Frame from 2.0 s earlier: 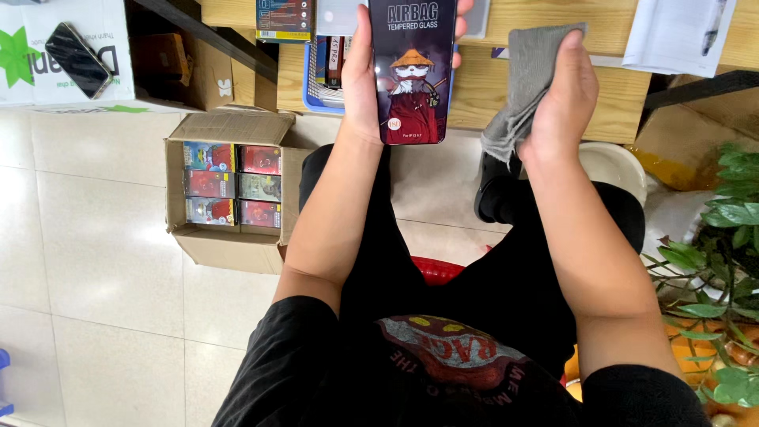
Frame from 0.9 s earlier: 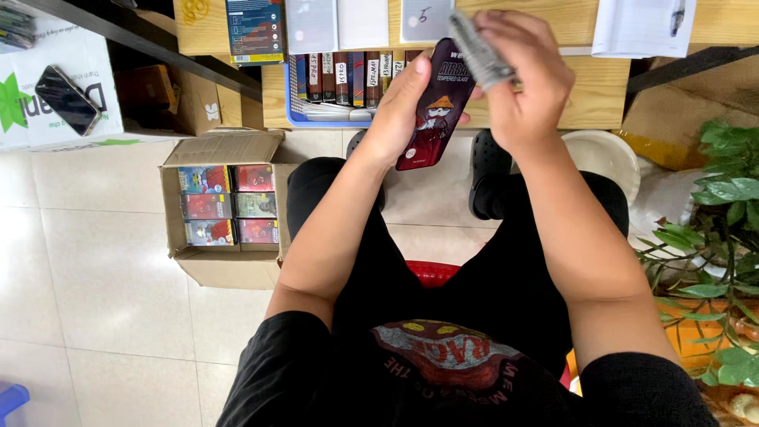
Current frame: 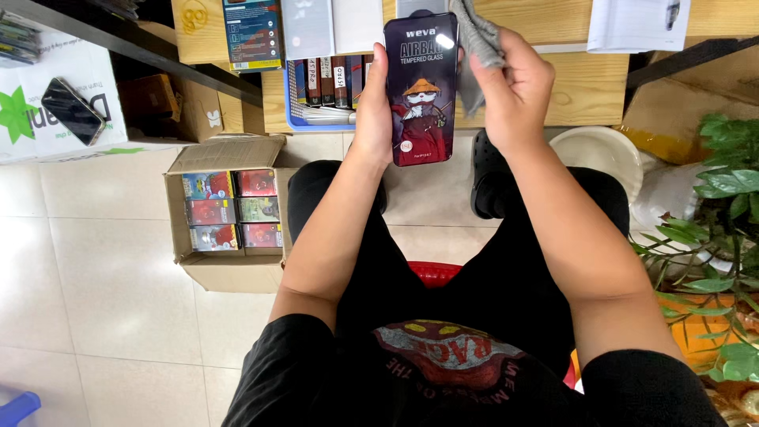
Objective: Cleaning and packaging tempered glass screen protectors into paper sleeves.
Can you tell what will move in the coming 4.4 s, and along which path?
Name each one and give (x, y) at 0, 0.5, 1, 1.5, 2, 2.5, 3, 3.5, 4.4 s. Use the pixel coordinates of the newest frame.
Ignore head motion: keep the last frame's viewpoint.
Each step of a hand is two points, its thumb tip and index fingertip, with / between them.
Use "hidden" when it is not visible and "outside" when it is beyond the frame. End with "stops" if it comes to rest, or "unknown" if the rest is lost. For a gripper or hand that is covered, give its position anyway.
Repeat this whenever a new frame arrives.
tempered glass screen protector: (422, 90) (374, 72) (334, 43) (334, 40) (386, 58) (351, 38) (428, 75) (431, 93) (390, 68)
gray cleaning cloth: (477, 50) (426, 91) (436, 94) (419, 110) (449, 75) (410, 91) (453, 73) (497, 54) (408, 95)
left hand: (379, 49)/(424, 45) (316, 40)/(400, 21) (267, 42)/outside (313, 66)/(261, 28) (344, 78)/(309, 19) (324, 24)/outside (431, 71)/(426, 23) (442, 78)/(430, 14) (342, 36)/(416, 20)
right hand: (475, 52)/(469, 34) (431, 101)/(420, 67) (446, 76)/(458, 96) (435, 94)/(455, 114) (459, 60)/(456, 47) (439, 94)/(414, 84) (469, 67)/(457, 50) (521, 23)/(520, 24) (389, 136)/(373, 118)

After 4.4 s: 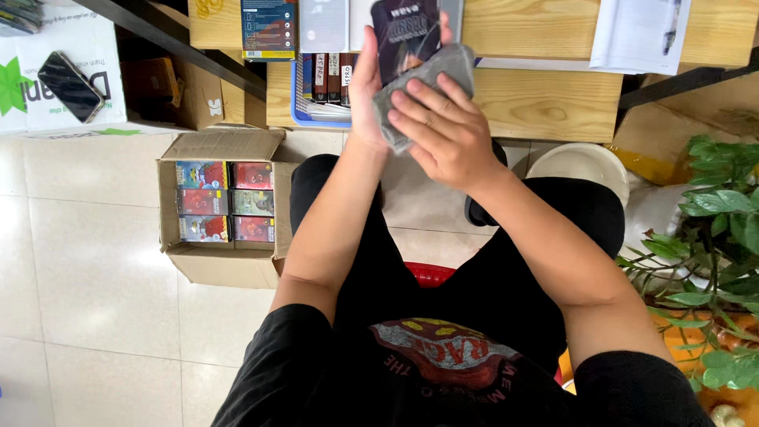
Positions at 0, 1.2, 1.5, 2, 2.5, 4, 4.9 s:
tempered glass screen protector: (410, 65) (398, 48) (433, 39) (392, 62) (427, 82) (425, 85) (440, 87)
gray cleaning cloth: (425, 93) (460, 157) (458, 131) (494, 104) (480, 67) (437, 79) (477, 57)
left hand: (367, 30)/(440, 20) (344, 18)/outside (377, 25)/outside (347, 30)/(429, 19) (393, 48)/(452, 37) (390, 47)/(434, 49) (415, 59)/(460, 53)
right hand: (403, 131)/(388, 112) (463, 84)/(395, 113) (447, 93)/(469, 81) (521, 40)/(515, 56) (475, 67)/(477, 37) (422, 109)/(402, 89) (474, 48)/(486, 51)

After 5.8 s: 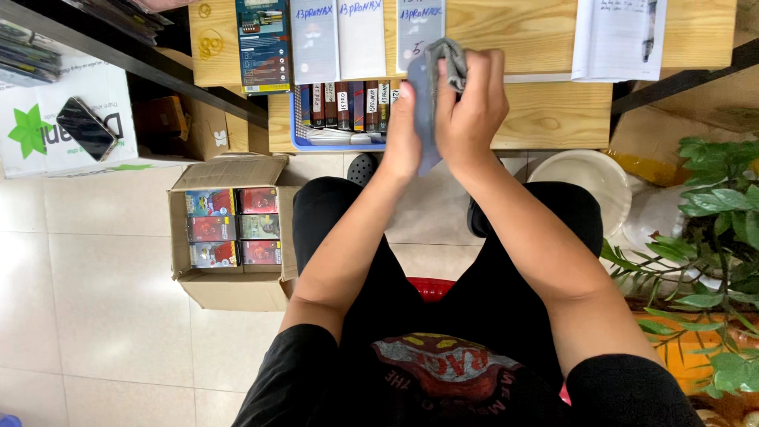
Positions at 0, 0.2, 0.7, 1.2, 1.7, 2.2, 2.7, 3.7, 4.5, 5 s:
tempered glass screen protector: (426, 109) (387, 83) (427, 102) (428, 117) (404, 92) (407, 100) (420, 117) (348, 76) (430, 121) (378, 84)
gray cleaning cloth: (447, 69) (419, 111) (454, 50) (440, 65) (397, 131) (490, 93) (423, 71) (418, 121) (449, 67) (399, 124)
left hand: (402, 85)/(443, 68) (342, 66)/(407, 42) (407, 84)/(432, 58) (421, 83)/(463, 85) (365, 61)/(429, 57) (368, 62)/(436, 60) (405, 71)/(448, 78) (289, 50)/(356, 24) (419, 83)/(447, 60) (327, 57)/(398, 40)
right hand: (447, 65)/(458, 65) (418, 110)/(431, 103) (453, 46)/(459, 48) (442, 62)/(449, 58) (415, 121)/(401, 116) (503, 78)/(500, 62) (424, 101)/(405, 81) (439, 132)/(430, 113) (447, 101)/(433, 73) (395, 149)/(375, 143)

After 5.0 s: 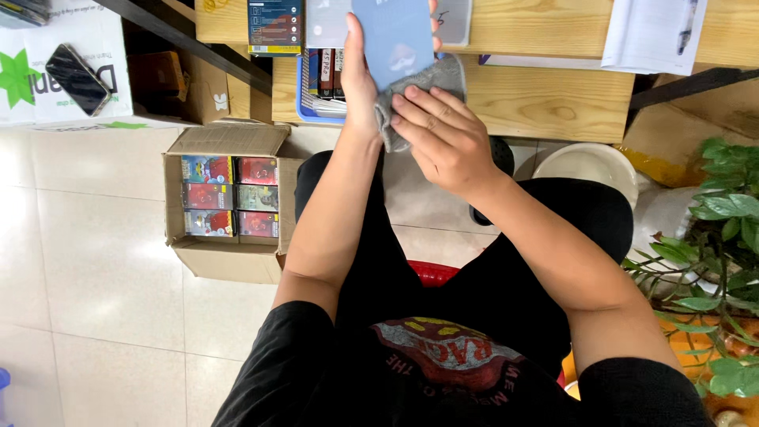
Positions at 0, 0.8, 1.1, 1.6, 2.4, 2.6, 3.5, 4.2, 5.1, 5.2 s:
tempered glass screen protector: (400, 53) (416, 62) (446, 90) (439, 100) (356, 39) (356, 48) (441, 104) (358, 36) (403, 40) (430, 43)
gray cleaning cloth: (417, 100) (433, 80) (461, 28) (450, 36) (394, 159) (447, 128) (460, 50) (462, 113) (455, 160) (464, 167)
left hand: (347, 18)/(425, 6) (372, 27)/(444, 9) (429, 53)/(473, 42) (417, 61)/(453, 39) (293, 5)/outside (289, 5)/outside (426, 41)/(475, 53) (291, 5)/outside (351, 8)/outside (351, 2)/outside
right hand: (411, 127)/(390, 118) (464, 97)/(449, 83) (475, 58)/(473, 31) (465, 75)/(451, 44) (405, 153)/(395, 152) (468, 111)/(455, 106) (446, 92)/(435, 69) (482, 82)/(479, 72) (447, 122)/(443, 42) (474, 115)/(437, 73)

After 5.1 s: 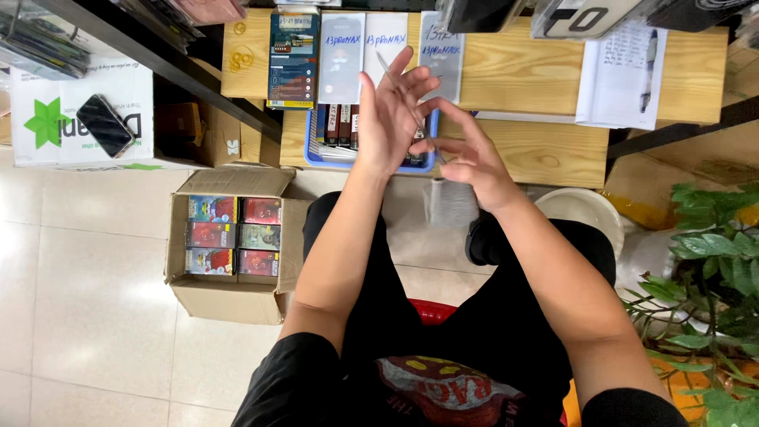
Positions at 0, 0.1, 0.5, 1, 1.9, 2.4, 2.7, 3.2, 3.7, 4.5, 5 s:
tempered glass screen protector: (403, 101) (426, 104) (415, 110) (393, 100) (419, 110) (445, 140) (445, 135) (433, 132) (379, 95) (415, 100) (411, 90)
gray cleaning cloth: (451, 202) (458, 209) (474, 212) (469, 153) (426, 140) (487, 75) (513, 65) (463, 103) (411, 160) (521, 80) (521, 77)
left hand: (360, 76)/(411, 53) (361, 72)/(422, 51) (358, 84)/(399, 37) (357, 74)/(385, 36) (387, 86)/(443, 75) (433, 117)/(451, 90) (429, 111)/(447, 84) (419, 104)/(450, 95) (342, 71)/(396, 50) (410, 88)/(374, 50) (388, 81)/(365, 53)
right hand: (443, 169)/(437, 103) (466, 164)/(433, 128) (476, 156)/(396, 189) (509, 103)/(480, 124) (416, 168)/(400, 149) (487, 102)/(480, 70) (504, 95)/(509, 70) (436, 126)/(423, 111) (407, 182)/(389, 180) (527, 79)/(570, 42) (461, 120)/(465, 77)

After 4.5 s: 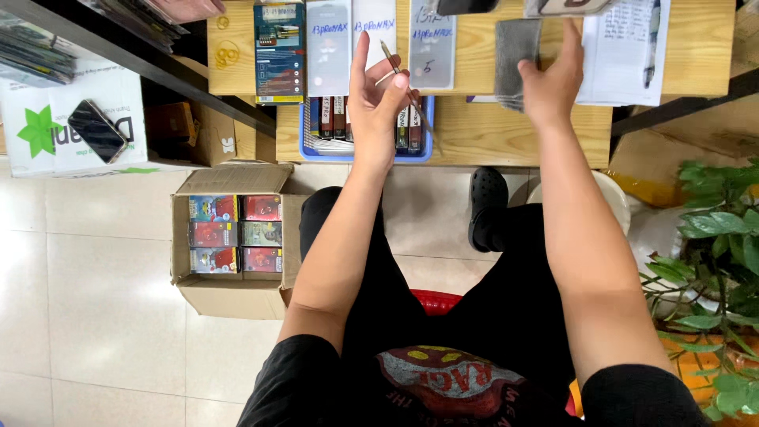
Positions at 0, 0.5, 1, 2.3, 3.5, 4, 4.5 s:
tempered glass screen protector: (407, 90) (403, 80) (423, 109) (436, 115) (416, 125) (395, 96) (385, 121)
left hand: (401, 78)/(362, 39) (378, 72)/(353, 43) (439, 144)/(398, 61) (396, 87)/(452, 71) (387, 93)/(436, 52) (352, 68)/(398, 43) (361, 73)/(404, 54)
right hand: (525, 60)/(569, 18) (455, 109)/(458, 63) (442, 159)/(439, 78) (479, 149)/(502, 118) (434, 194)/(445, 168) (434, 155)/(441, 145) (406, 196)/(410, 193)

